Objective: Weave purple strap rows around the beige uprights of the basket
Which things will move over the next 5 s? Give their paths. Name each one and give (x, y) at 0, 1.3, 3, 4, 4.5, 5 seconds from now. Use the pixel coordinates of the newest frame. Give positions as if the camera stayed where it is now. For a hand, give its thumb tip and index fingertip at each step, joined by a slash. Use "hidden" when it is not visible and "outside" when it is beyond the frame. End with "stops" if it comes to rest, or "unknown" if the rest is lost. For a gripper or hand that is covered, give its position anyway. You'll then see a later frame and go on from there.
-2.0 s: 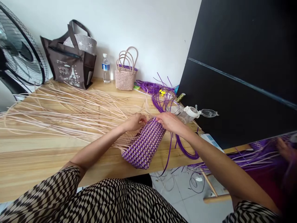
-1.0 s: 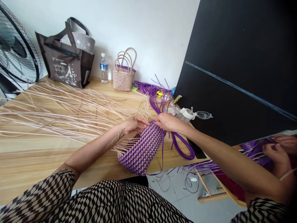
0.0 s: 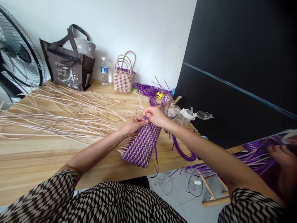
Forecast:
purple weaving strap: (155, 147) (151, 149) hidden (173, 128) (171, 148) (171, 152)
beige upright strand: hidden (138, 104) (167, 165) (161, 146) (161, 146) (153, 128)
right hand: (147, 115)/(144, 117) (143, 117)/(144, 119) (195, 195)/(191, 202) (170, 106)/(173, 113) (157, 119)/(159, 121) (153, 127)/(153, 127)

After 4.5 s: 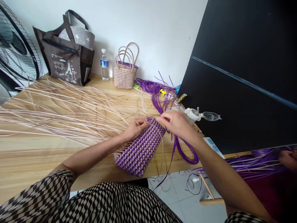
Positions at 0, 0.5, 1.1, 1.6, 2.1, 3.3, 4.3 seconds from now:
purple and beige woven basket: (140, 149) (140, 152) (139, 154) (140, 154) (140, 152) (137, 155) (140, 158)
purple weaving strap: (173, 152) (173, 157) (170, 156) (171, 153) (169, 157) (164, 165) (170, 157)
beige upright strand: (162, 149) (154, 129) (146, 111) (148, 114) hidden (147, 110) (153, 114)
left hand: (151, 123)/(145, 130) (152, 124)/(146, 132) (152, 126)/(149, 133) (152, 128)/(145, 134) (151, 129)/(144, 135) (152, 125)/(144, 132) (155, 128)/(148, 135)
right hand: (159, 119)/(161, 122) (154, 128)/(154, 128) (149, 122)/(149, 121) (146, 97)/(146, 98) unknown

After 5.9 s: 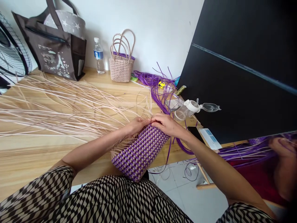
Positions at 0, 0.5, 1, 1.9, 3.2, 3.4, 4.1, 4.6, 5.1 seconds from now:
purple and beige woven basket: (140, 152) (141, 152) (140, 152) (141, 150) (139, 146) (141, 149) (140, 148) stops
purple weaving strap: (169, 151) (169, 151) (169, 151) (168, 150) (154, 144) (153, 145) (153, 145) (152, 148) (151, 145)
beige upright strand: hidden hidden hidden hidden hidden (143, 99) (142, 95) (156, 107) (178, 130)
left hand: (153, 120)/(148, 129) (154, 122)/(147, 132) (148, 115)/(147, 117) (154, 124)/(150, 123) (152, 121)/(151, 124) (153, 123)/(151, 127) (153, 123)/(153, 125) (152, 119)/(150, 125) (150, 118)/(150, 124)
right hand: (153, 123)/(152, 125) (158, 123)/(156, 126) (157, 124)/(155, 127) (161, 123)/(158, 124) (150, 109)/(145, 110) (142, 112)/(142, 115) (139, 111)/(139, 112) (152, 126)/(156, 129) (186, 137)/(182, 136)

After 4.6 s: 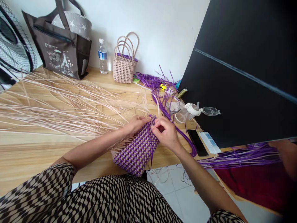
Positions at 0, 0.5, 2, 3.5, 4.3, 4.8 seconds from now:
purple and beige woven basket: (137, 149) (139, 148) (139, 151) (138, 155) (138, 151) (138, 152)
purple weaving strap: (152, 149) (152, 146) (173, 138) (173, 155) stops
beige upright strand: (158, 108) (178, 132) (168, 154) (150, 111) (160, 74) (153, 94)
left hand: (153, 120)/(150, 126) (151, 119)/(151, 125) (158, 126)/(152, 132) (155, 125)/(148, 132) (153, 125)/(148, 131) (152, 128)/(148, 133)
right hand: (153, 126)/(157, 130) (187, 139)/(182, 138) (176, 105)/(174, 111) (153, 121)/(151, 120) (194, 36)/(178, 17) unknown

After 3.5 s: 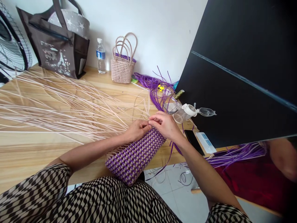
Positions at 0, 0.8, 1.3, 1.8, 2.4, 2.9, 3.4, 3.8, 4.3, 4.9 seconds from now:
purple weaving strap: (170, 155) (169, 153) (169, 155) (166, 154) (161, 166) (170, 155) stops
beige upright strand: (148, 111) (158, 75) (151, 94) (146, 107) (147, 108) (149, 105) (151, 113) (162, 126) (147, 115) (140, 109)
left hand: (153, 126)/(146, 132) (151, 125)/(146, 132) (150, 128)/(146, 133) (148, 124)/(146, 127) (152, 122)/(144, 130) (155, 123)/(145, 131) (153, 124)/(151, 130) (152, 121)/(144, 131) (154, 124)/(147, 133) (157, 128)/(154, 133)
right hand: (150, 122)/(149, 121) (191, 38)/(176, 19) unknown

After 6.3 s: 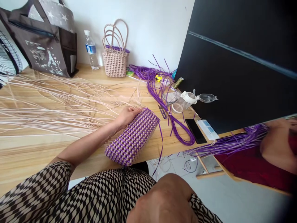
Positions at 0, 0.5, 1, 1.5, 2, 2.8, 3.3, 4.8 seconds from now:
left hand: (143, 109)/(138, 117) (143, 109)/(141, 117) (142, 108)/(141, 114) (142, 108)/(140, 114) (142, 108)/(139, 115) (143, 108)/(137, 117) (143, 108)/(137, 118) (139, 102)/(140, 117)

